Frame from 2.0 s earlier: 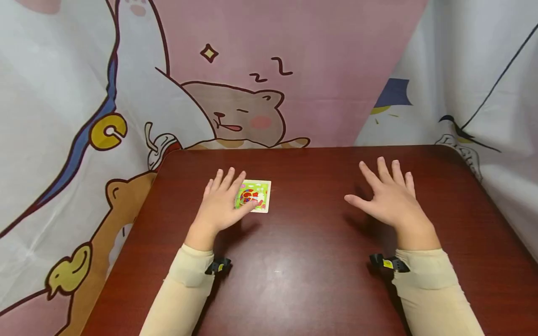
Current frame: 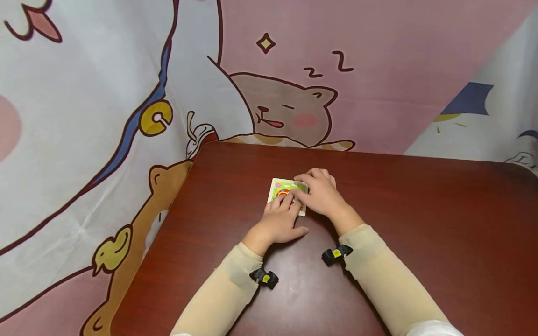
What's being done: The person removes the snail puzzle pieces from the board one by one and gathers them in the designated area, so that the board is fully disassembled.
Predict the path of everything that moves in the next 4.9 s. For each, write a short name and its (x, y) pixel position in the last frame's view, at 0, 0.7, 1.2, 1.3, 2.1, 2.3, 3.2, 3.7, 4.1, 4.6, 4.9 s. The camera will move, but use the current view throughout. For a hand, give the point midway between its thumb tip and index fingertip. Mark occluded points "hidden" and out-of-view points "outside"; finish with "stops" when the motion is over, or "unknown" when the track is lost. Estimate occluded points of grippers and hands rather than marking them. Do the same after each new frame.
green corner puzzle piece with pink flower: (278, 186) (278, 186) (278, 185) (278, 185) (279, 185) (279, 184) (287, 181) (303, 178) (311, 180) (321, 182) (326, 184)
right hand: (300, 185) (288, 186) (287, 186) (288, 186) (289, 185) (289, 185) (294, 179) (311, 178) (320, 179) (330, 179) (335, 182)

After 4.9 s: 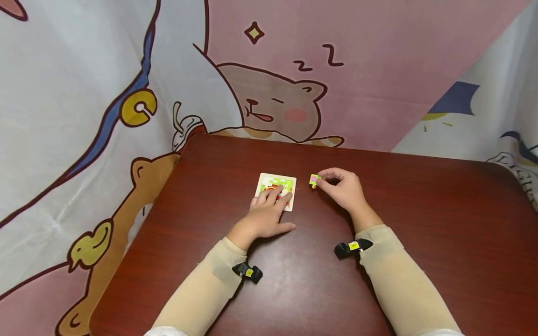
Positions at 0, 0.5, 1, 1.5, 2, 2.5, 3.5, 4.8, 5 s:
left hand: (299, 210) (298, 210) (299, 210) (299, 210) (299, 209) (276, 192) (273, 196) stops
right hand: (324, 178) (323, 181) (323, 183) (325, 181) (311, 174) (288, 182) (285, 182) stops

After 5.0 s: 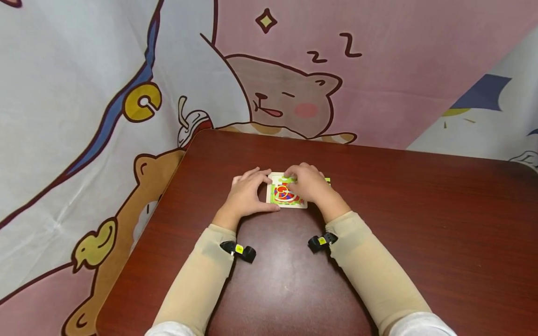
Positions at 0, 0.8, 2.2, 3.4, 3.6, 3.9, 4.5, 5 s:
green and red puzzle piece with two tabs: (288, 180) (287, 179) (287, 179) (293, 178) (303, 178) (321, 182) (355, 186) (352, 183)
right hand: (292, 181) (292, 181) (292, 181) (298, 178) (309, 179) (328, 183) (361, 187) (357, 185)

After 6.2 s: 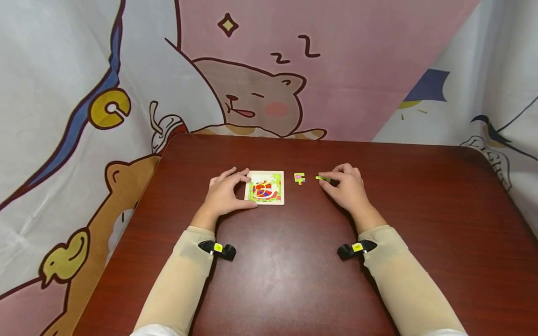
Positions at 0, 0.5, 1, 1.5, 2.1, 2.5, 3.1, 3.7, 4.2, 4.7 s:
right hand: (327, 179) (301, 176) (280, 178) (277, 181) (279, 178) (279, 179) (276, 179) stops

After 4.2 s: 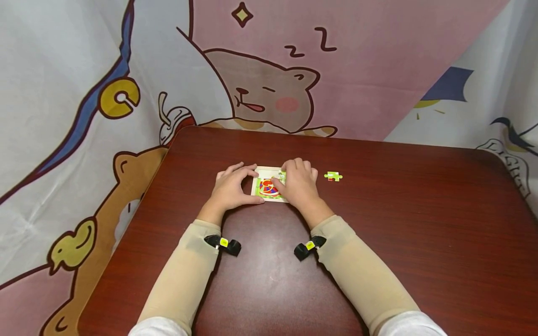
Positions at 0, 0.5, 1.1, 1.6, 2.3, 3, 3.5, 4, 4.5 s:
green and white corner puzzle piece: (282, 175) (280, 176) (281, 177) (299, 179) (348, 175) (355, 177) stops
right hand: (283, 175) (281, 175) (282, 176) (302, 179) (353, 174) (358, 176) (359, 175) (338, 173) (303, 180)

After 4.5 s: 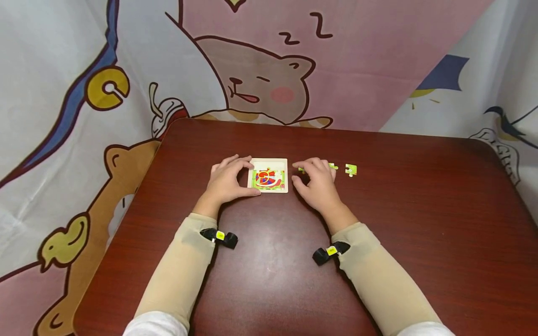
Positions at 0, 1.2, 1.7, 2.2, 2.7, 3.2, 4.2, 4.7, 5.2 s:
puzzle piece with red snail shell and green edge: (259, 175) (259, 175) (257, 176) (259, 175) (259, 174) (258, 174) (270, 168) (296, 170) (302, 175)
right hand: (299, 172) (266, 176) (261, 174) (261, 174) (261, 173) (263, 171) (279, 166) (305, 167) (312, 171)

